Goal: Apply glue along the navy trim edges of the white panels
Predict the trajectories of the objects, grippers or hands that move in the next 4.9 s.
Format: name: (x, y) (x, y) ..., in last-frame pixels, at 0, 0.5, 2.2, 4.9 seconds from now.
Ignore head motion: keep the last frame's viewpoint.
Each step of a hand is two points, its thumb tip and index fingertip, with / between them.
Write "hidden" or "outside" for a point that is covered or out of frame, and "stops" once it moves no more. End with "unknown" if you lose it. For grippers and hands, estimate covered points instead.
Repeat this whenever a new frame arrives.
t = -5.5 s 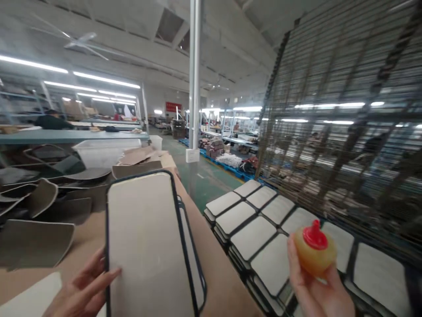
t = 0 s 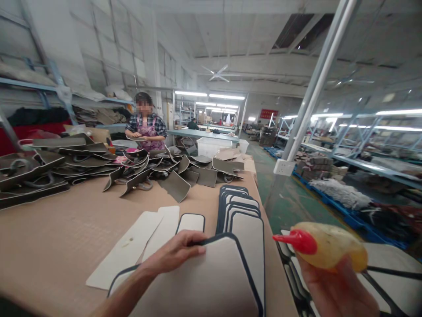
yellow glue bottle with red nozzle: (326, 247) (229, 207) (218, 193) hidden
white panel with navy trim: (191, 286) (116, 260) (133, 215) (130, 224)
left hand: (212, 256)/(213, 259) (149, 244)/(158, 249) (157, 205)/(162, 212) (159, 200)/(163, 205)
right hand: (342, 244)/(328, 230) (223, 207)/(230, 184) (215, 191)/(223, 179) unknown

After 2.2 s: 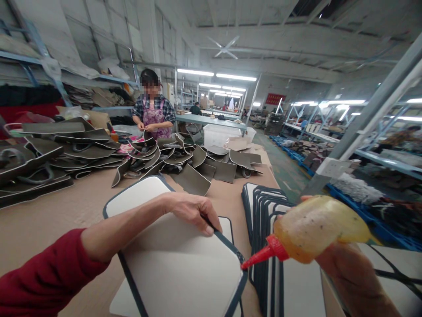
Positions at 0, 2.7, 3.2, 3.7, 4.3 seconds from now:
yellow glue bottle with red nozzle: (316, 229) hidden hidden hidden (351, 270)
white panel with navy trim: (177, 255) (171, 265) (169, 259) (169, 251) (181, 256)
left hand: (217, 244)/(218, 248) (207, 227)/(210, 230) (205, 221)/(208, 222) (202, 206)/(205, 207) (205, 206)/(206, 205)

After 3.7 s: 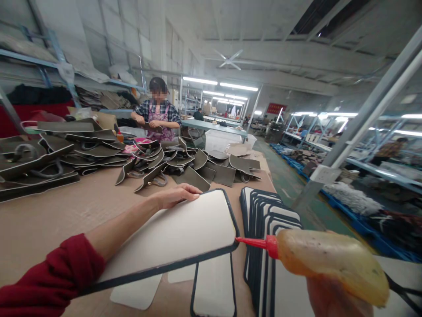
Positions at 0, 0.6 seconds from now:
white panel with navy trim: (173, 238) (182, 243)

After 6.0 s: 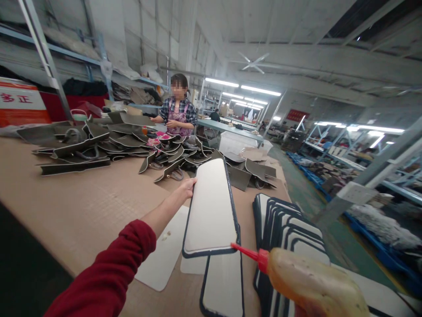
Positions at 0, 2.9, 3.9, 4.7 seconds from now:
yellow glue bottle with red nozzle: hidden (257, 252) (377, 275) (358, 268)
white panel with navy trim: (211, 207) (226, 223) (191, 239) (193, 241)

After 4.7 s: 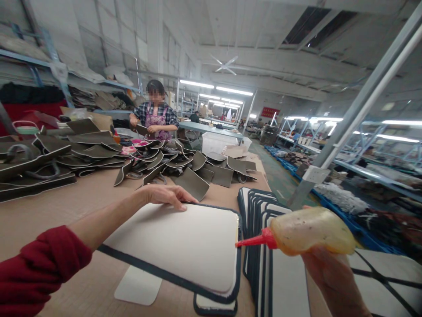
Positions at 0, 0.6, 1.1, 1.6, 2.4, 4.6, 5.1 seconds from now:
yellow glue bottle with red nozzle: (309, 232) hidden hidden hidden (307, 242) hidden hidden
white panel with navy trim: (177, 244) (177, 239) (173, 231) (178, 227) (190, 234) (208, 221) (210, 216)
left hand: (188, 213)/(200, 211) (184, 210)/(198, 209) (183, 207)/(195, 205) (187, 205)/(197, 200) (197, 208)/(205, 202) (209, 193)/(207, 188) (208, 191)/(205, 187)

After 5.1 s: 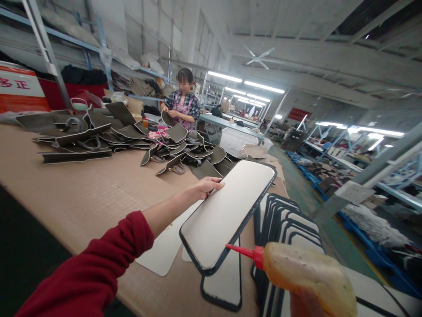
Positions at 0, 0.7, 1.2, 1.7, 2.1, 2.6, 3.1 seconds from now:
yellow glue bottle with red nozzle: hidden (412, 276) outside (394, 274) (321, 235) (261, 264) (252, 255)
white panel with navy trim: (228, 211) (211, 217) (208, 225) (214, 222) (223, 227) (225, 222) (227, 224)
left hand: (232, 186)/(227, 182) (221, 192)/(219, 184) (215, 202)/(222, 196) (216, 201)/(223, 195) (230, 202)/(227, 191) (229, 206)/(230, 196) (228, 205)/(231, 196)

